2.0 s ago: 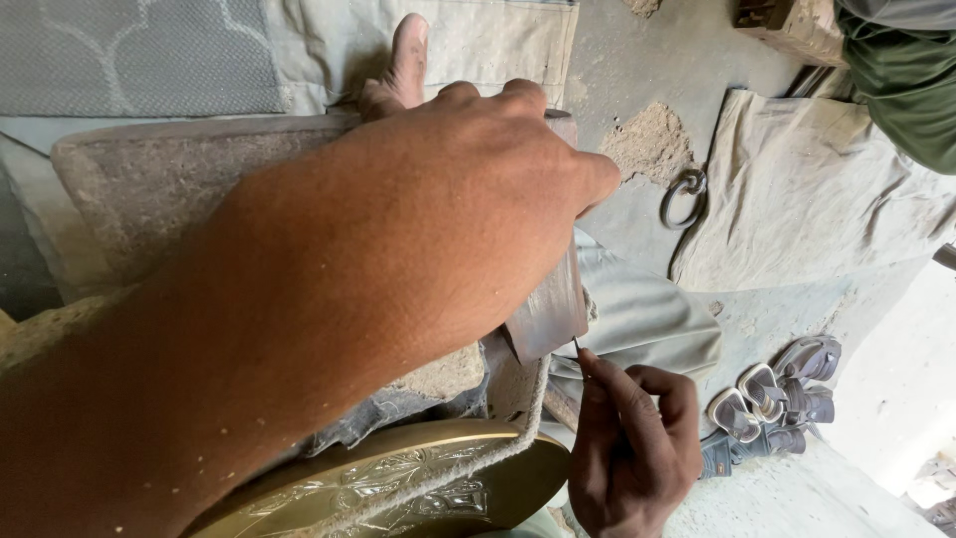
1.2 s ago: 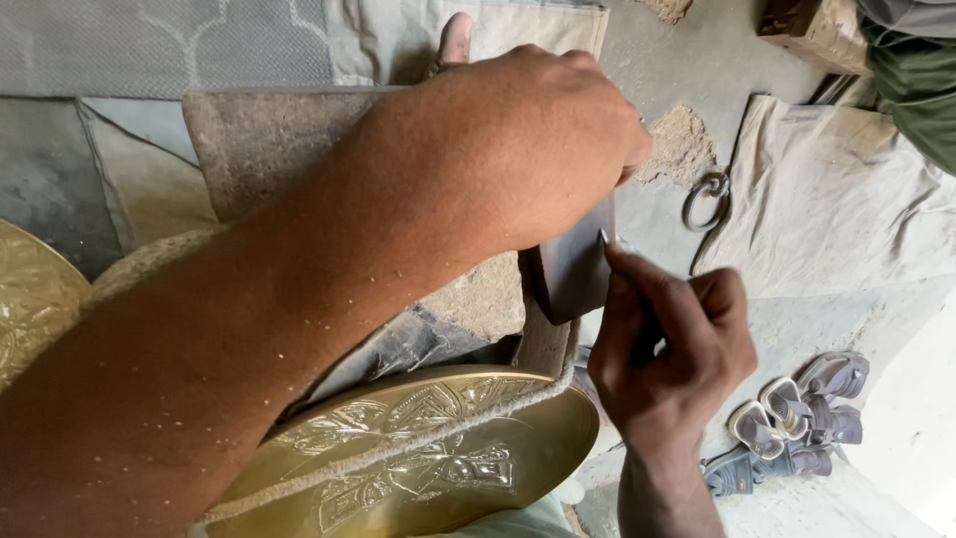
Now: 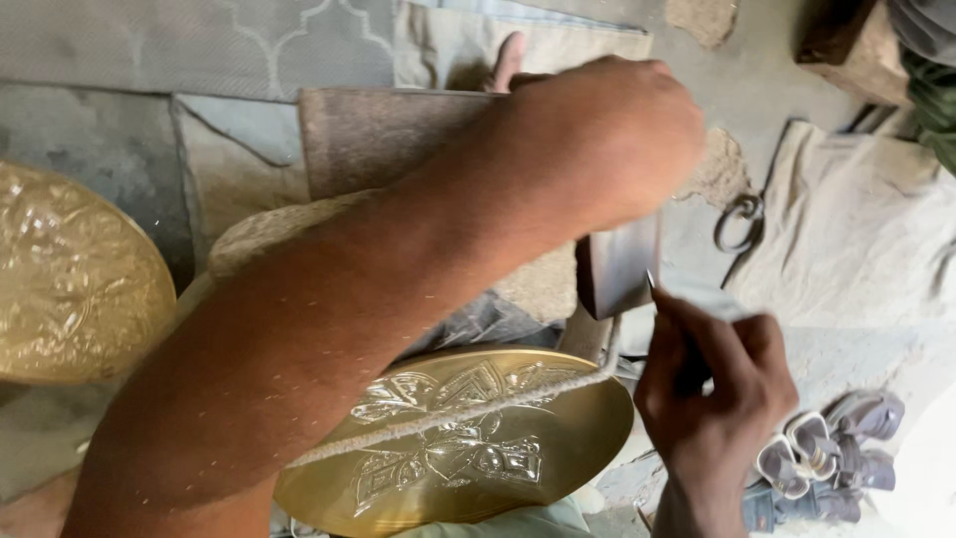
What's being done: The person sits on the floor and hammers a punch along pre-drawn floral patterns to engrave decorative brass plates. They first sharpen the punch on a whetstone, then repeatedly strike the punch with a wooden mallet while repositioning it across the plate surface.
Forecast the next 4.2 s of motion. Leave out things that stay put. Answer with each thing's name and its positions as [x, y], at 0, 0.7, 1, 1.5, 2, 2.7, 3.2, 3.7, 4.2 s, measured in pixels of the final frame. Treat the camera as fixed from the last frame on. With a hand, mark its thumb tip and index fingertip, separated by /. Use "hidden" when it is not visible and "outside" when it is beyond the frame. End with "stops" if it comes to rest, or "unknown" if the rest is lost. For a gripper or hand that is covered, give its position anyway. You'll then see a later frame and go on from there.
rectangular whetstone: [621, 262] [614, 270] [610, 268] [628, 324] hidden [244, 511] outside stops
metal engraving punch: [654, 290] [662, 268] [670, 213] [771, 318] hidden hidden [607, 536] outside hidden
wooden mallet stick: [601, 405] [601, 405] [601, 405] [601, 405] [601, 405] [601, 405] [601, 405] [601, 405] [579, 404]
left hand: [657, 152]/[642, 153] [651, 167]/[655, 148] [646, 168]/[656, 145] [648, 212]/[661, 181] [696, 509]/outside [265, 486]/[206, 466] outside outside [225, 495]/[186, 482]
right hand: [673, 297]/[676, 271] [684, 288]/[679, 265] [684, 259]/[674, 239] [720, 314]/[753, 299] outside outside outside [617, 438]/[624, 421] [547, 373]/[553, 362]

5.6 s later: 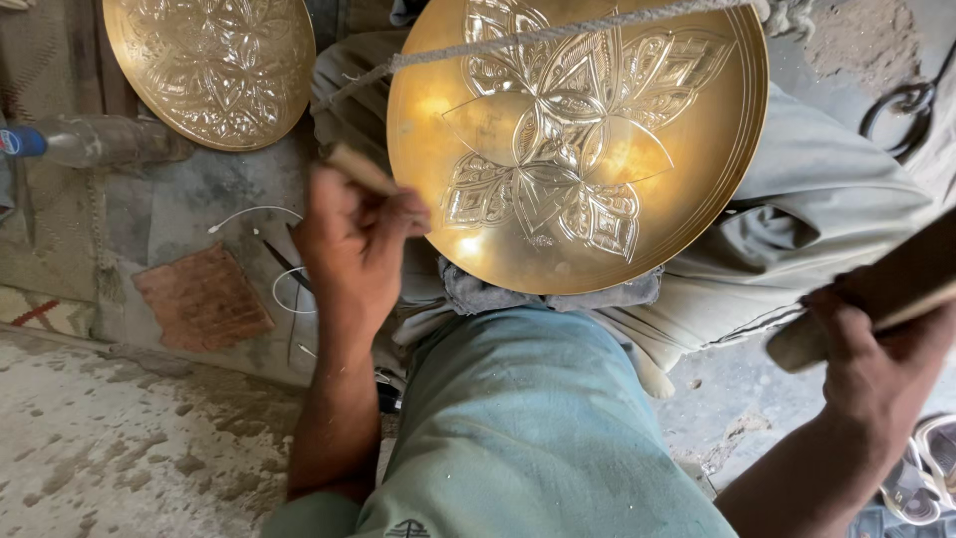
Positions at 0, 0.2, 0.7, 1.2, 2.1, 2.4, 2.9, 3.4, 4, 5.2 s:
metal engraving punch: [367, 175] [335, 170] [325, 217] [319, 245] [585, 131] [580, 144] [582, 143] [580, 149] [583, 151] [572, 172]
wooden mallet stick: [889, 291] [830, 214] [796, 201] [788, 204] [867, 164] [887, 63] [749, 94] [718, 114] [782, 96] [751, 151]
left hand: [413, 181]/[385, 182] [368, 166]/[339, 151] [385, 261]/[382, 228] [344, 232]/[328, 227] [596, 165]/[581, 137] [591, 169]/[579, 152] [594, 169]/[577, 153] [591, 175]/[577, 149] [587, 182]/[572, 158] [576, 201]/[569, 178]
right hand: [828, 300]/[869, 277] [768, 274]/[791, 253] [752, 253]/[774, 236] [746, 257]/[770, 235] [781, 228]/[815, 195] [784, 162]/[852, 84] [830, 141]/[837, 79] [817, 152]/[806, 98] [802, 151]/[791, 90] [780, 208]/[789, 167]

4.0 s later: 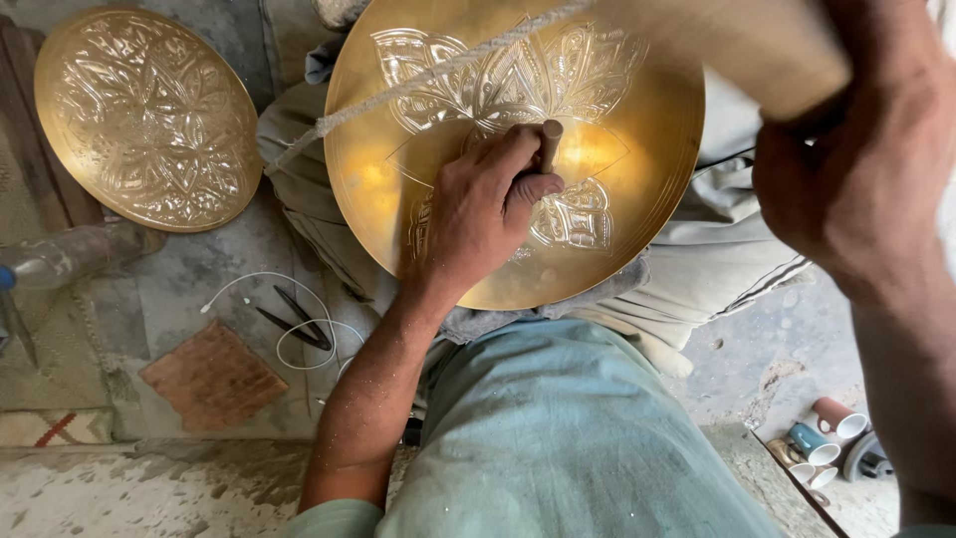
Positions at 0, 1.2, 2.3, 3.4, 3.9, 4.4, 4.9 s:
metal engraving punch: [548, 146] [542, 169] [550, 182] [535, 196] [532, 202] stops
wooden mallet stick: [739, 45] [720, 107] [837, 154] [828, 174] [685, 170] [693, 207] [839, 143]
left hand: [560, 176]/[538, 156] [553, 198]/[541, 176] [535, 205]/[555, 170] [527, 217]/[540, 185] [514, 216]/[541, 186] [505, 220]/[530, 197] [508, 221]/[534, 200]
right hand: [774, 96]/[747, 38] [765, 159]/[764, 115] [744, 194]/[784, 139] [744, 220]/[771, 164] [748, 219]/[753, 181] [744, 234]/[754, 188] [754, 232]/[785, 180]

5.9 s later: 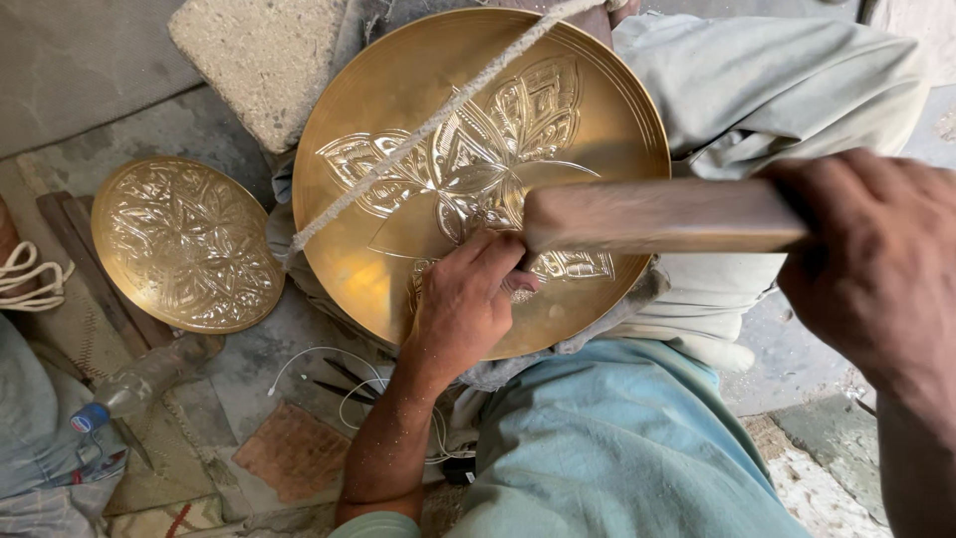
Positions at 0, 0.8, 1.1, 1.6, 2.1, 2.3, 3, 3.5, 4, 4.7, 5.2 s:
metal engraving punch: [527, 262] [523, 271] [525, 271] [530, 262] [472, 262] [369, 273] [437, 183] [455, 198] [453, 196] [451, 194] [447, 212]
wooden mallet stick: [710, 217] [697, 228] [694, 233] [748, 188] [738, 208] [844, 119] outside [599, 48] [559, 67] outside outside
left hand: [513, 272]/[532, 243] [510, 276]/[532, 251] [510, 278]/[532, 253] [506, 282]/[533, 247] [499, 267]/[487, 261] [418, 268]/[394, 265] [458, 200]/[423, 177] [461, 207]/[443, 177] [464, 209]/[438, 194] [465, 212]/[442, 194] [463, 220]/[443, 215]
right hand: [795, 225]/[779, 174] [789, 227]/[769, 172] [789, 252]/[775, 189] [775, 223]/[779, 164] [826, 253]/[828, 214] [804, 235]/[847, 186] [789, 98]/[831, 17] [690, 11]/outside [667, 4]/outside [599, 27]/outside [642, 20]/outside

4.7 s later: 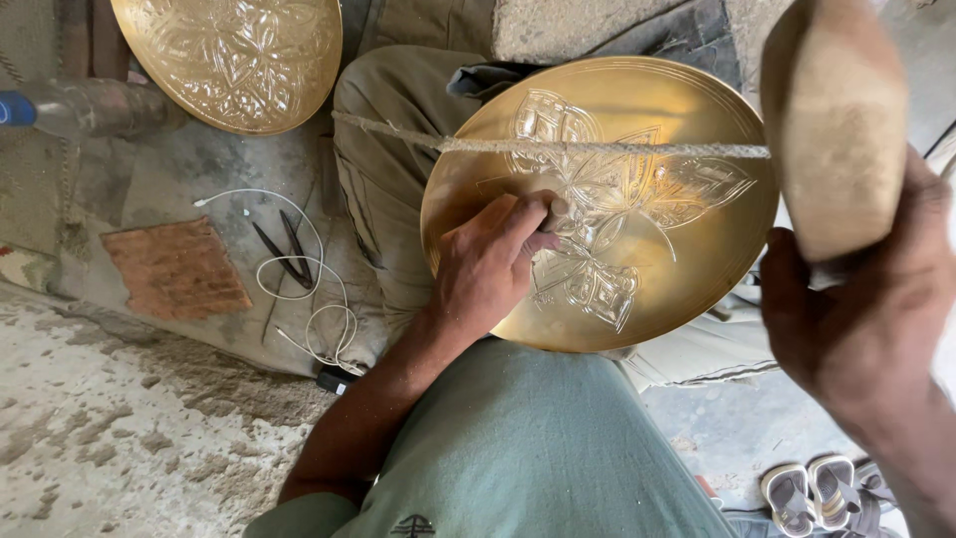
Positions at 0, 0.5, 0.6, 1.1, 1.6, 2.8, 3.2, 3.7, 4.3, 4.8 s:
metal engraving punch: [554, 214] [539, 222] [538, 223] [533, 227] [527, 225] hidden [510, 249] [516, 251] [518, 256] hidden
wooden mallet stick: [836, 134] [788, 164] [685, 221] [706, 182] [761, 116] [664, 220] [645, 195] [639, 203] [647, 209] [648, 224]
left hand: [552, 233]/[551, 211] [544, 236]/[536, 223] [543, 237]/[536, 222] [539, 239]/[534, 225] [537, 239]/[530, 223] [523, 259]/[522, 248] [521, 255]/[516, 249] [532, 249]/[515, 249] [522, 262]/[519, 250] [528, 263]/[520, 256]
right hand: [784, 235]/[811, 137] [800, 244]/[800, 176] [801, 243]/[776, 173] [795, 220]/[773, 143] [760, 228]/[767, 123] [723, 204]/[710, 148] [736, 213]/[709, 149] [756, 221]/[715, 165] [726, 220]/[705, 152] [733, 220]/[702, 155]

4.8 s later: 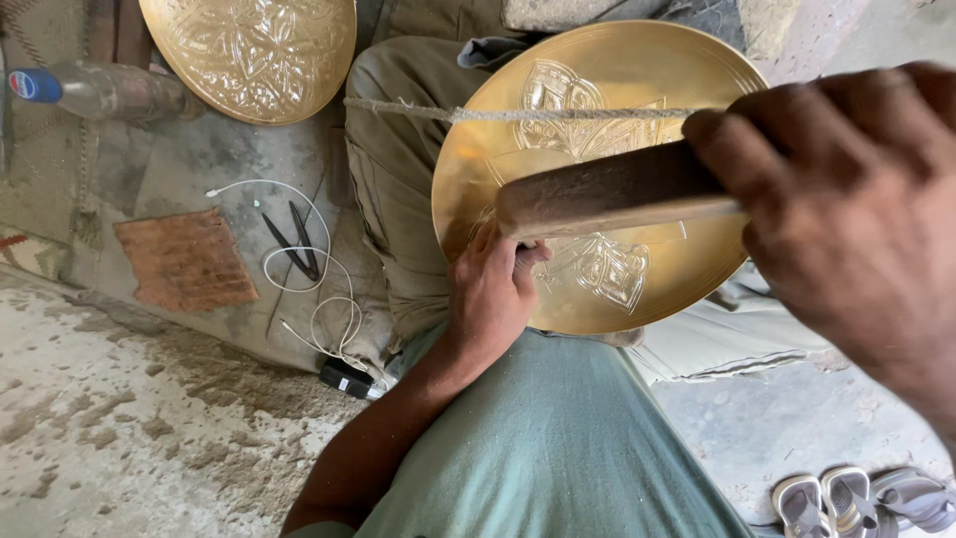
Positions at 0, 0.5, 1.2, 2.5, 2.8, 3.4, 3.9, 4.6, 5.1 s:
metal engraving punch: hidden hidden hidden [526, 249] [533, 264] [504, 245] [473, 226] [629, 212] [609, 227]
wooden mallet stick: [657, 185] [642, 199] [641, 195] [634, 171] [632, 199] [694, 261] [823, 322] [795, 250] [835, 217]
left hand: [536, 245]/[528, 235] [536, 251]/[528, 232] [543, 252]/[530, 239] [550, 265]/[525, 266] [550, 273]/[533, 264] [545, 268]/[531, 254] [501, 239]/[482, 227] [612, 243]/[632, 212] [568, 229]/[615, 223]
right hand: [742, 180]/[710, 109] [743, 188]/[716, 136] [729, 199]/[716, 129] [730, 201]/[716, 126] [732, 222]/[718, 149] [750, 254]/[735, 219] [748, 346]/[782, 332] [710, 333]/[760, 311] [712, 293]/[775, 274]

